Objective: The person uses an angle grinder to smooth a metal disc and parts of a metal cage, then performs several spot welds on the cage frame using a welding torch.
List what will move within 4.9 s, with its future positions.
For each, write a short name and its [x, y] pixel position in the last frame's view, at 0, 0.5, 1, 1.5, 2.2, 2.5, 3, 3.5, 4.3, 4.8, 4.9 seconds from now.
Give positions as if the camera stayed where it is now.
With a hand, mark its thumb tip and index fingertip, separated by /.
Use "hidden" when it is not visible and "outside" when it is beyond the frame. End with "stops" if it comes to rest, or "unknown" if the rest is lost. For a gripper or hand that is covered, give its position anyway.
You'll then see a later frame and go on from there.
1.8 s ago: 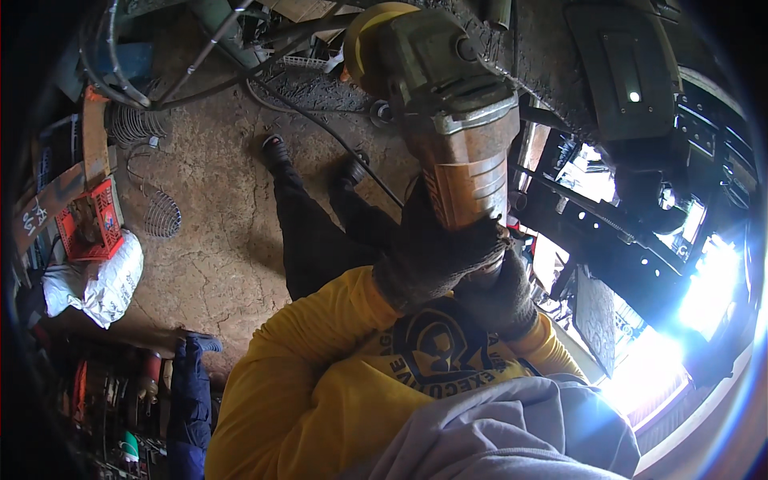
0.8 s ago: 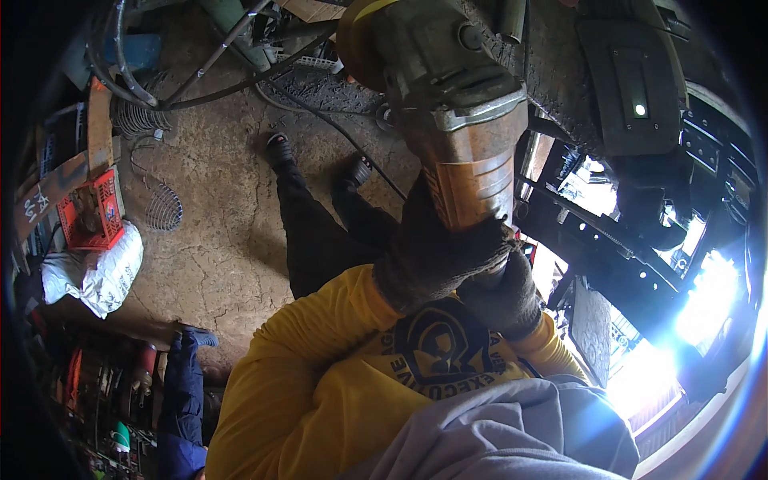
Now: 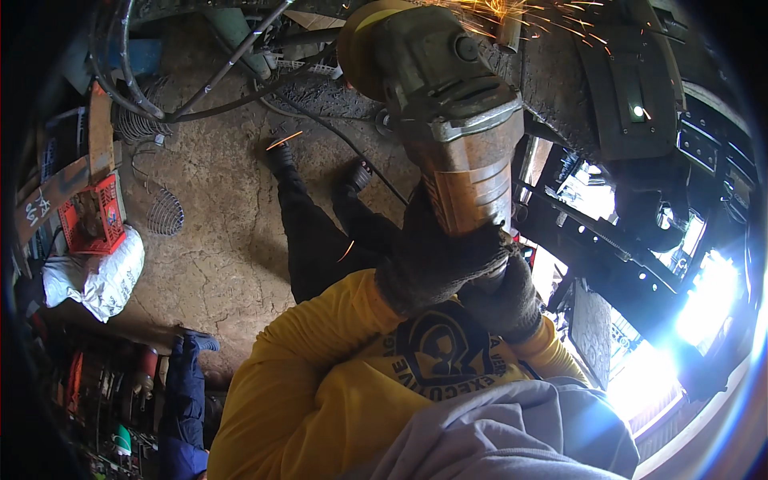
orange angle grinder: [457, 142] [451, 144] [450, 144] [453, 140] [443, 134] [443, 133] [460, 165] [418, 164] [417, 132] stops
right hand: [460, 284]/[478, 227] [464, 282]/[483, 223] [462, 283]/[482, 225] [461, 280]/[482, 226] [460, 280]/[472, 235] [457, 281]/[469, 236] [460, 295]/[480, 242] [437, 282]/[454, 233] [443, 269]/[466, 216] [438, 265]/[463, 209] [439, 265]/[464, 207]

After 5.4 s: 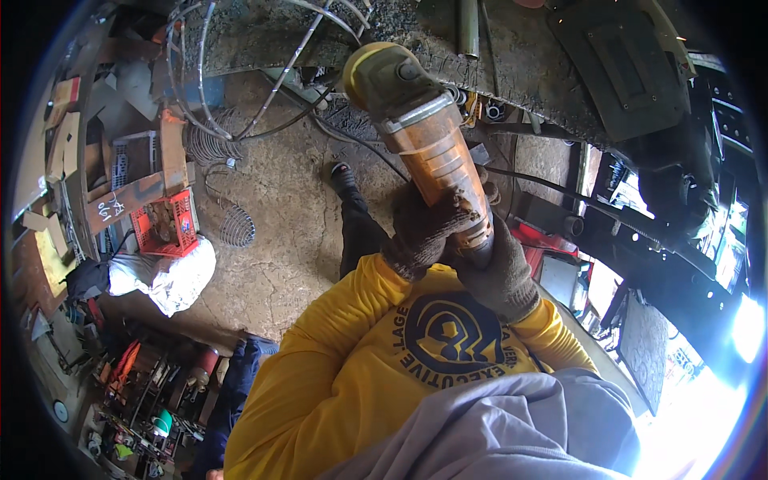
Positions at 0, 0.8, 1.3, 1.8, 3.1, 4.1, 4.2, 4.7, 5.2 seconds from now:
orange angle grinder: [430, 142] [287, 181] [248, 198] [221, 196] [248, 185] [247, 184] [246, 186] [236, 182] [246, 187]
left hand: [460, 205]/[461, 173] [356, 296]/[368, 206] [241, 303]/[266, 246] [202, 279]/[224, 236] [189, 256]/[219, 188] [187, 251]/[215, 184] [180, 249]/[217, 186] [174, 246]/[217, 189] [178, 252]/[218, 186]
right hand: [459, 257]/[479, 210] [354, 302]/[379, 230] [258, 323]/[287, 276] [210, 302]/[239, 268] [187, 283]/[228, 261] [185, 282]/[228, 255] [186, 283]/[228, 257] [184, 281]/[225, 253] [187, 276]/[221, 255]

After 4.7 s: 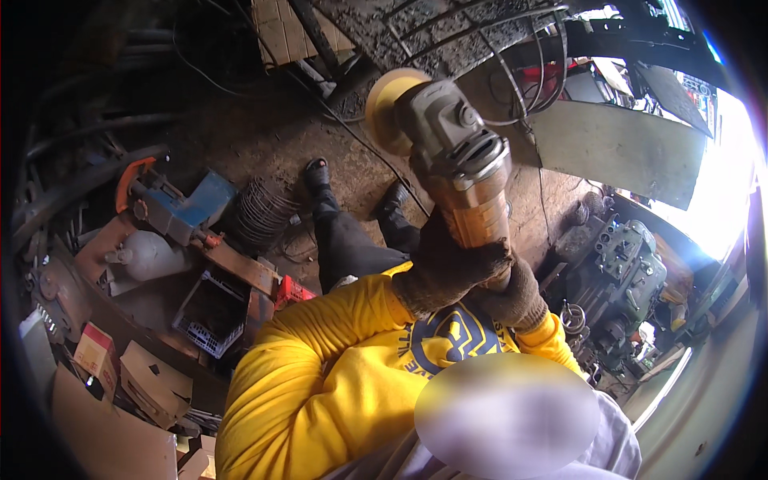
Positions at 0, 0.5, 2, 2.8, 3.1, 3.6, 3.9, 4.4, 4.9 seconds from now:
orange angle grinder: [463, 178] [461, 172] [462, 162] [458, 162] [458, 161] [463, 162] [462, 162] [558, 202] [686, 167]
left hand: [507, 257]/[471, 192] [518, 255]/[480, 185] [509, 247]/[473, 179] [509, 245]/[470, 179] [510, 244]/[465, 175] [514, 242]/[478, 178] [509, 249]/[485, 193] [548, 267]/[523, 187] [637, 169]/[622, 130]
right hand: [473, 297]/[482, 242] [479, 288]/[487, 244] [478, 286]/[483, 241] [479, 289]/[483, 238] [477, 287]/[483, 234] [477, 287]/[481, 235] [474, 289]/[482, 238] [490, 288]/[510, 235] [600, 205]/[581, 171]

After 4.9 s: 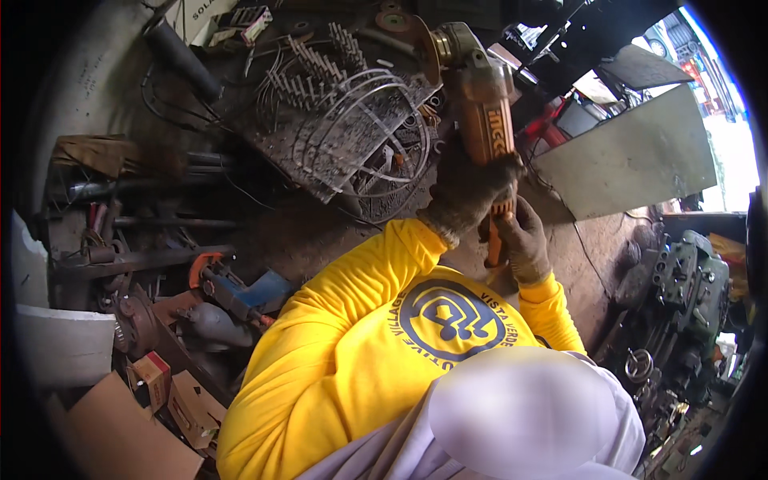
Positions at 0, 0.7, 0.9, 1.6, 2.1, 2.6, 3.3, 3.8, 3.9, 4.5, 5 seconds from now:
orange angle grinder: [484, 120] [482, 34] [468, 31] [445, 26] stops
curved metal rod: hidden hidden hidden hidden hidden hidden hidden [208, 65] [205, 65] [377, 151] [327, 142]
left hand: [514, 162]/[491, 138] [462, 212]/[436, 192] [420, 267]/[395, 254] [401, 321]/[394, 317] [322, 288]/[316, 291] [247, 106]/[241, 105] [247, 100]/[244, 100] [205, 83]/[210, 82] [199, 79]/[207, 75] [335, 172]/[337, 160] [290, 216]/[282, 212]
right hand: [498, 219]/[491, 199] [500, 94]/[496, 99] [490, 84]/[491, 91] [477, 61]/[474, 69] [507, 65]/[515, 50] [506, 187]/[510, 170] [497, 214]/[500, 201] [488, 198]/[490, 186] [486, 191]/[486, 177] [417, 143]/[405, 128] [392, 118]/[384, 113]

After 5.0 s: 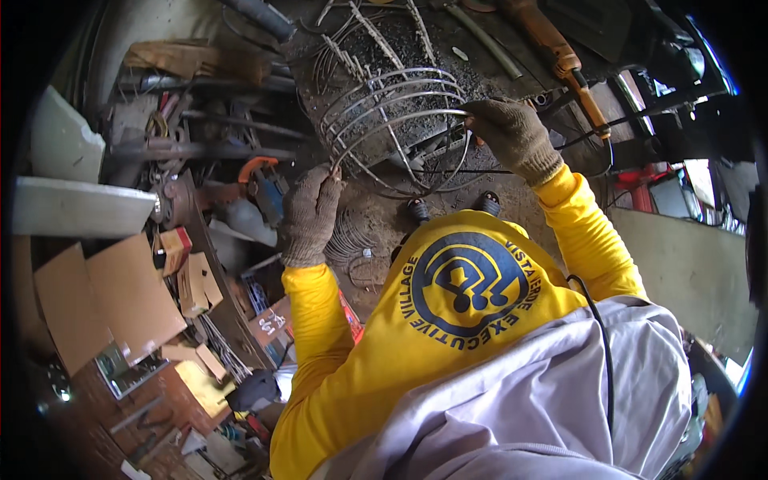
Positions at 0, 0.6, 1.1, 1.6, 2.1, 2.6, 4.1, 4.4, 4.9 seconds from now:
curved metal rod: [394, 122] [389, 104] [400, 112] stops
left hand: [334, 180]/[330, 171] [344, 167]/[335, 162] [345, 166]/[339, 160] [341, 170]/[334, 161] [341, 173]/[333, 162] [346, 176]/[338, 162] [343, 173]/[336, 163] [343, 178]/[331, 161] [341, 172]/[335, 163]
right hand: [469, 124]/[464, 113] [467, 115]/[465, 100] [474, 115]/[473, 103] stops

